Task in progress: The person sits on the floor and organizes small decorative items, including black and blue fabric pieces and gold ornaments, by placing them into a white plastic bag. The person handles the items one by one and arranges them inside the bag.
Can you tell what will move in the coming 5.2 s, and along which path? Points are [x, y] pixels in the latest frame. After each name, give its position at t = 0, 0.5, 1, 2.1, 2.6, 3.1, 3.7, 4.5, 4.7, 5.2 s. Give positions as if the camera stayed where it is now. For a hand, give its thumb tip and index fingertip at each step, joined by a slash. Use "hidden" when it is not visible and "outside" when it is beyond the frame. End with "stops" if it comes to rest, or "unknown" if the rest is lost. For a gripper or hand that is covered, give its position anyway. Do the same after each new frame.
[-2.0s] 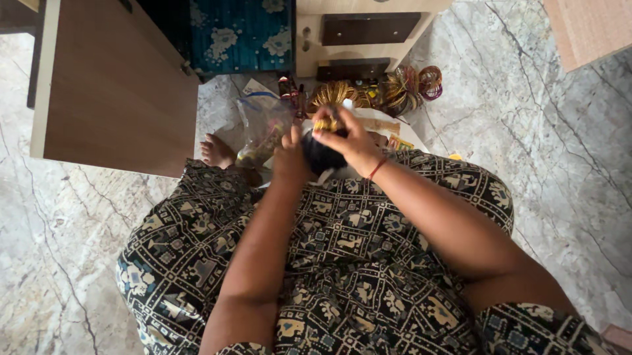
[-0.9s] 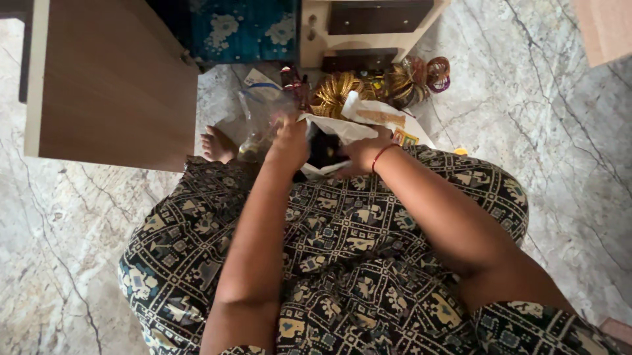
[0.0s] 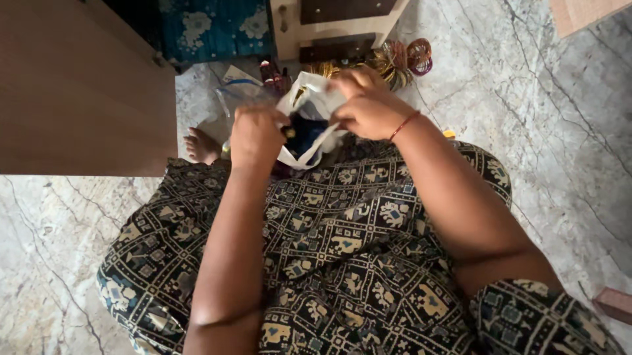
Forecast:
black fabric piece with gold ornaments: [302, 131] hidden hidden [374, 101] stops
white plastic bag with black print: [310, 123] [371, 109] [457, 81] [385, 119] stops
clear zip bag with blue seal: [240, 106] [240, 106] [240, 106] [240, 106] [261, 113] [295, 120] outside [313, 271] [321, 297] [268, 211]
pink and white card packet: hidden hidden hidden hidden hidden hidden hidden [322, 113] [328, 115] [351, 79]
left hand: [277, 120]/[284, 119] [306, 120]/[309, 110] [245, 146]/[234, 138] [263, 114]/[261, 83] [274, 135]/[260, 131] [279, 120]/[279, 115] [265, 162]/[278, 148] [252, 142]/[257, 126] [252, 147]/[255, 129] [233, 141]/[237, 125]
right hand: [340, 132]/[335, 129] [405, 91]/[384, 86] [501, 70]/[504, 69] [344, 150]/[345, 149] [343, 137]/[338, 132] [331, 94]/[318, 95] [319, 160]/[313, 134] [347, 106]/[337, 88] [355, 104]/[345, 88] [385, 78]/[376, 64]

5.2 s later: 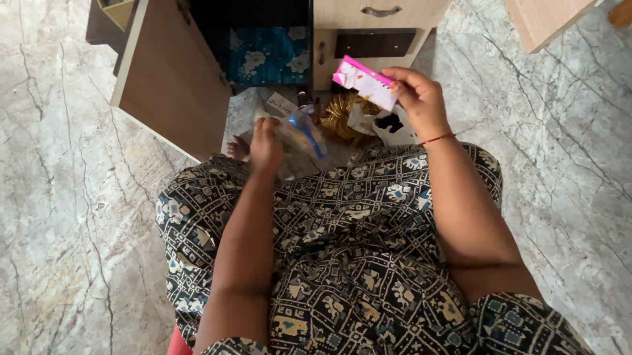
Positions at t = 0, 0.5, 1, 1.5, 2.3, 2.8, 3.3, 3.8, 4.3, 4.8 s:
clear zip bag with blue seal: [296, 141] [315, 126] [303, 132] [311, 122] [314, 116] [308, 124] [297, 120] [292, 114] [296, 118] [310, 129]
pink and white card packet: [366, 83] [354, 87] [360, 71] outside hidden hidden hidden hidden hidden hidden
small item with orange cap: hidden hidden hidden hidden hidden [322, 127] [315, 125] [308, 126] [314, 139] hidden
left hand: [271, 135]/[276, 122] [278, 133]/[284, 123] [263, 133]/[267, 121] [267, 132]/[269, 116] [276, 126]/[277, 115] [273, 135]/[276, 128] [269, 134]/[268, 127] [262, 127]/[259, 126] [262, 129]/[260, 130] [287, 142]/[286, 135]
right hand: [391, 83]/[385, 73] [376, 105]/[369, 80] [379, 98]/[375, 79] outside [334, 58]/[320, 56] [339, 138]/[336, 125] [334, 136]/[333, 128] [320, 137]/[322, 122] [319, 147]/[322, 137] [327, 137]/[326, 131]

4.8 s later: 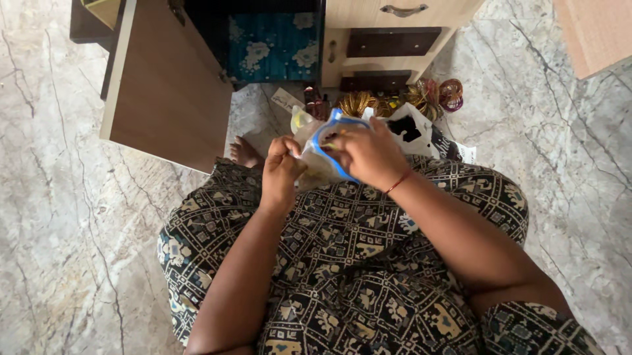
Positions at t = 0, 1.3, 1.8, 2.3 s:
small item with orange cap: hidden [348, 131] [333, 140] hidden
thin band with yellow and pink decoration: hidden [353, 139] [325, 149] [332, 139]
left hand: [297, 159]/[296, 153] [272, 146]/[269, 147] [280, 158]/[276, 153] [280, 154]/[279, 152]
right hand: [341, 153]/[340, 147] [366, 148]/[354, 147] [343, 165]/[342, 166] [337, 161]/[337, 155]

